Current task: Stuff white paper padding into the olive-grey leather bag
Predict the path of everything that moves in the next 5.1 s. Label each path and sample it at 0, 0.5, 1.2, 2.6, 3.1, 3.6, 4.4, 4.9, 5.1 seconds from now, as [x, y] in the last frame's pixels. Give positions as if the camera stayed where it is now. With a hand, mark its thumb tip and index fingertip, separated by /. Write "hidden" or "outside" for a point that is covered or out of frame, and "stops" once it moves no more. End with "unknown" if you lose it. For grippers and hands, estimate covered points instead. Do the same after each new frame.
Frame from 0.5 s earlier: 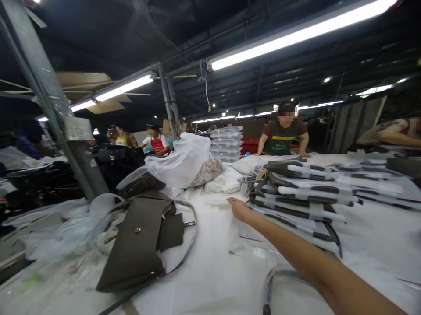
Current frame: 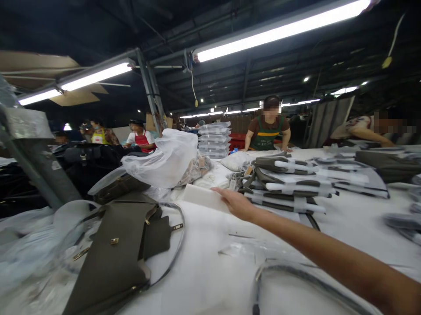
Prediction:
olive-grey leather handbag with white wrapping: [260, 284] [260, 284] [260, 284] [260, 284] [260, 284] outside outside outside outside
flat white foam pad: [207, 199] outside outside hidden hidden hidden outside outside outside
right hand: [224, 201]/[216, 190] outside unknown

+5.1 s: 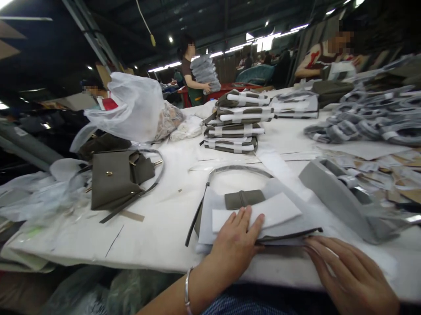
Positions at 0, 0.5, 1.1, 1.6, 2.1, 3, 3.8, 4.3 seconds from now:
olive-grey leather handbag with white wrapping: [250, 214] [246, 214] [248, 216] [247, 217] [243, 209] [241, 209] [235, 204] [237, 207]
flat white foam pad: [257, 215] [249, 217] [248, 217] [234, 220] [231, 213] [228, 213] [221, 207] [231, 211]
long white foam tube: [280, 242] [215, 250] [215, 250] hidden hidden hidden hidden hidden
thin white paper strip: hidden hidden hidden hidden hidden [347, 253] [276, 226] hidden
left hand: [262, 249]/[262, 216] [259, 237]/[266, 219] [258, 234]/[275, 220] [246, 235]/[261, 221] [238, 231]/[253, 218] [239, 227]/[248, 214] [234, 220]/[240, 205] [239, 227]/[257, 213]
right hand: [310, 252]/[307, 240] [297, 239]/[278, 225] [325, 260]/[331, 235] [315, 259]/[308, 234] [349, 243]/[335, 229] [347, 230]/[345, 236] [268, 230]/[269, 202] [294, 233]/[283, 218]

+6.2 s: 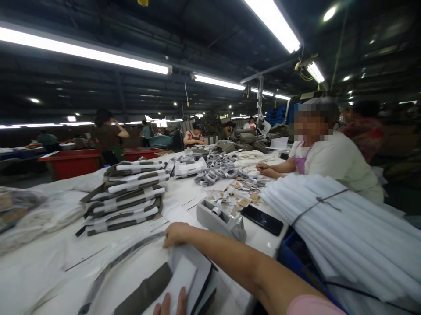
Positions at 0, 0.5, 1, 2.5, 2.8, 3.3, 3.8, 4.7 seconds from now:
olive-grey leather handbag with white wrapping: hidden hidden hidden outside outside [141, 311] [145, 311] [146, 304]
flat white foam pad: hidden hidden hidden outside outside outside outside [146, 313]
thin white paper strip: [174, 249] [169, 245] [171, 239] [209, 304] [209, 305] [196, 300] outside outside
right hand: [162, 251]/[167, 243] [159, 248]/[162, 240] [159, 239]/[158, 221] [161, 289]/[155, 274] [166, 279]/[174, 273] [193, 300]/[176, 280] [199, 298]/[182, 281] [204, 296]/[190, 300]

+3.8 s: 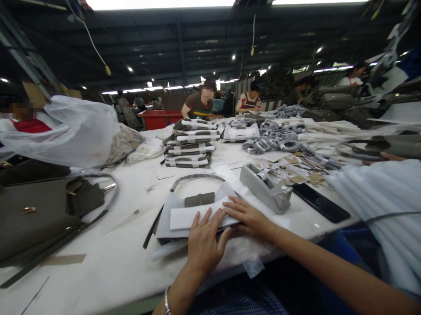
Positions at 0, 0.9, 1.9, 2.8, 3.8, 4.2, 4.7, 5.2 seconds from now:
thin white paper strip: [243, 247] [247, 249] [234, 231] [245, 244] [243, 259] [235, 227] [230, 212] [232, 214]
right hand: [233, 226]/[223, 210] [239, 225]/[228, 222] [246, 237]/[236, 235] [259, 247]/[241, 234] [262, 279]/[246, 279] [244, 229]/[234, 231] [224, 202]/[223, 206] [222, 201]/[224, 199]

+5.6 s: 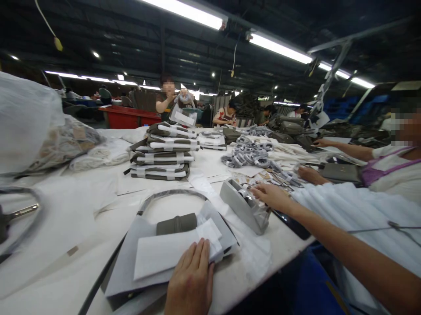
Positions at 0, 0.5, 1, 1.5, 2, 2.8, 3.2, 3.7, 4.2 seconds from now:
piece of clear tape: hidden hidden [272, 212] [271, 211] [203, 232] [202, 230] [203, 223] [200, 223] hidden
left hand: [206, 263]/[208, 242] [205, 262]/[208, 242] [206, 263]/[208, 242] [207, 262]/[208, 241] [206, 261]/[206, 243] [205, 261]/[206, 244] [208, 260]/[207, 243] [210, 260]/[208, 243] [213, 259]/[206, 244]
right hand: [248, 191]/[251, 195] [249, 189]/[254, 197] [278, 218]/[278, 224] [280, 223]/[275, 225] [208, 236]/[211, 232] [202, 234]/[201, 220] [198, 214]/[197, 208] [199, 239]/[188, 216] [194, 212]/[190, 213]

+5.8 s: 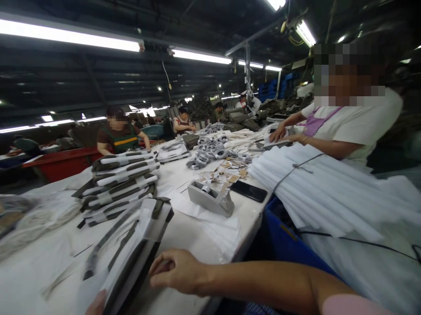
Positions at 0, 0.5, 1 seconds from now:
olive-grey leather handbag with white wrapping: hidden [108, 255] [120, 256]
long white foam tube: hidden [106, 270] [117, 270]
thin white paper strip: hidden [121, 215] [133, 217]
right hand: [152, 286]/[151, 277] [217, 220]/[212, 215] [210, 218]/[212, 221]

